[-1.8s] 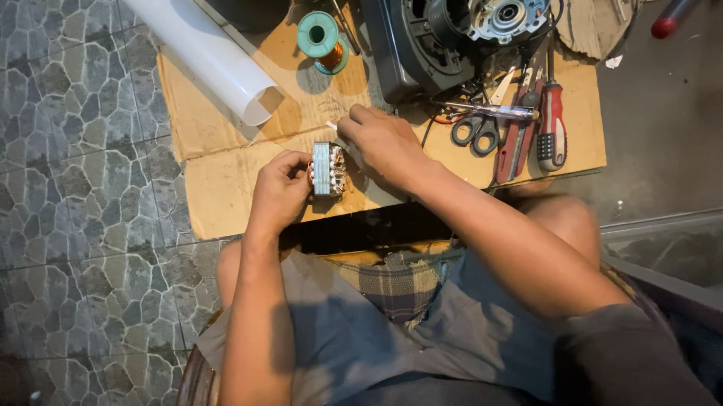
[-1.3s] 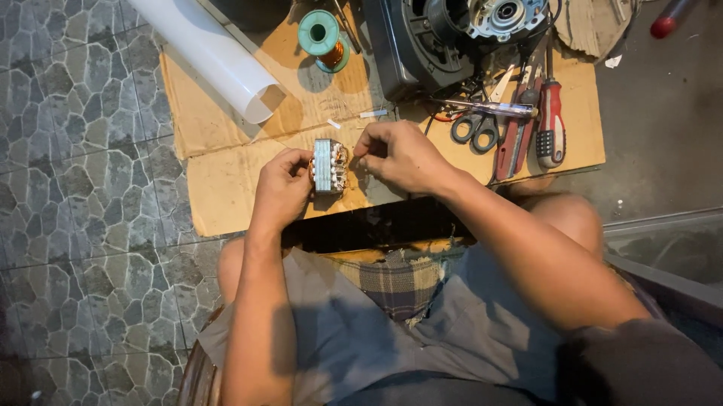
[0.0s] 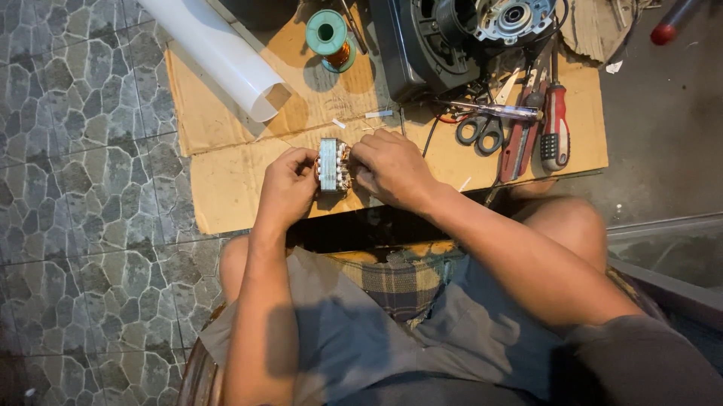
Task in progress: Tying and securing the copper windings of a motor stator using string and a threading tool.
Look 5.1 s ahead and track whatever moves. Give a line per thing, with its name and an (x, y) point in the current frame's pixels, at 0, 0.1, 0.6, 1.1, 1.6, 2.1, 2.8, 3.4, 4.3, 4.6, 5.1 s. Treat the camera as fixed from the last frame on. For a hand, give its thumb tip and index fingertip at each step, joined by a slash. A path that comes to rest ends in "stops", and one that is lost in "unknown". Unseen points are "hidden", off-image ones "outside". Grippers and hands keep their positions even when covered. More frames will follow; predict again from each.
clear-handled tester screwdriver: (498, 111) (498, 111) (498, 111) (498, 111) (498, 111) hidden hidden (401, 149) (398, 157) (396, 159) (417, 125)
right hand: (360, 170)/(360, 160) (359, 170)/(359, 160) (359, 168)/(363, 160) (379, 141)/(379, 134) (372, 162)/(372, 157) (477, 120)/(457, 120) (453, 127)/(446, 121) (370, 164)/(375, 163) (372, 166)/(371, 167) (371, 173)/(368, 167) (398, 132)/(386, 123)

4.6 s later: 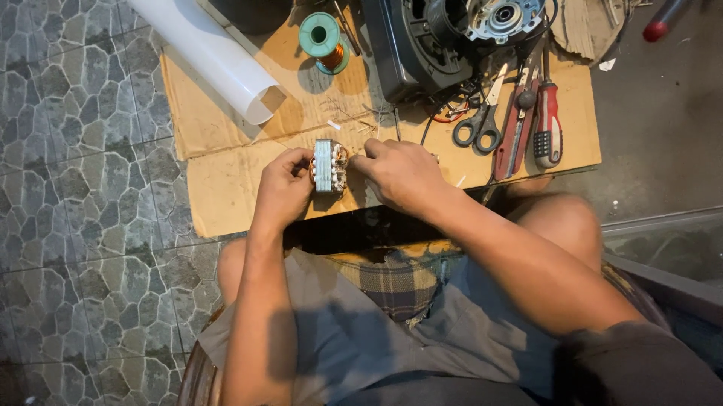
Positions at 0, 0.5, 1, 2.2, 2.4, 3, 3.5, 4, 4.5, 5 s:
clear-handled tester screwdriver: (394, 159) (415, 125) (421, 133) stops
small white insulation strip: hidden hidden hidden hidden hidden hidden hidden (302, 177) (306, 168) (309, 163)
left hand: (319, 171)/(323, 166) (319, 170)/(323, 167) (317, 170)/(322, 167) (314, 175)/(320, 163) (315, 170)/(319, 168) (310, 173)/(322, 169) (300, 176)/(309, 169) (300, 186)/(300, 182) (302, 175)/(301, 171) (308, 171)/(306, 167)
right hand: (370, 173)/(366, 167) (395, 132)/(383, 123) (355, 171)/(360, 167) (353, 173)/(354, 165) (353, 172)/(350, 166) (353, 173)/(355, 167) (346, 171)/(354, 164) (351, 162)/(356, 162) (352, 161)/(360, 166) (353, 164)/(360, 167)

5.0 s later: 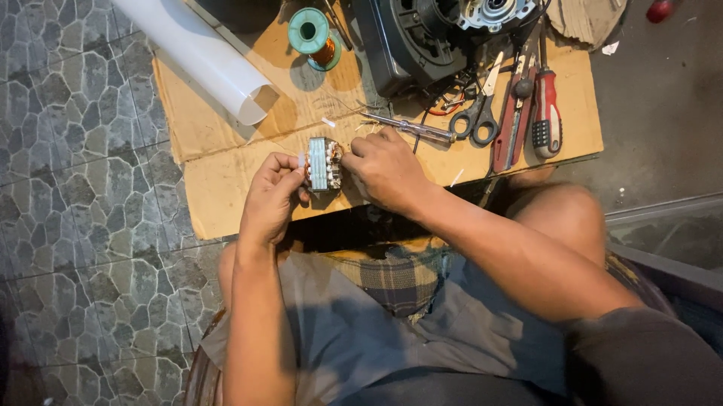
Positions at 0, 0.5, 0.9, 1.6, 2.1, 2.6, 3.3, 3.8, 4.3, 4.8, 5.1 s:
small white insulation strip: (302, 161) (295, 158) (304, 162) (345, 161) hidden hidden hidden hidden hidden hidden hidden
left hand: (301, 169)/(299, 166) (296, 167)/(293, 163) (300, 162)/(302, 158) (313, 167)/(316, 155) (312, 169)/(322, 160) stops
right hand: (346, 161)/(354, 164) (358, 136)/(355, 123) (320, 173)/(310, 161) (352, 162)/(356, 153) (350, 157)/(358, 151) (350, 158)/(356, 150) (348, 155)/(355, 152) (350, 152)/(357, 150) (346, 149)/(360, 150) (345, 149)/(358, 154) (341, 151)/(356, 155)

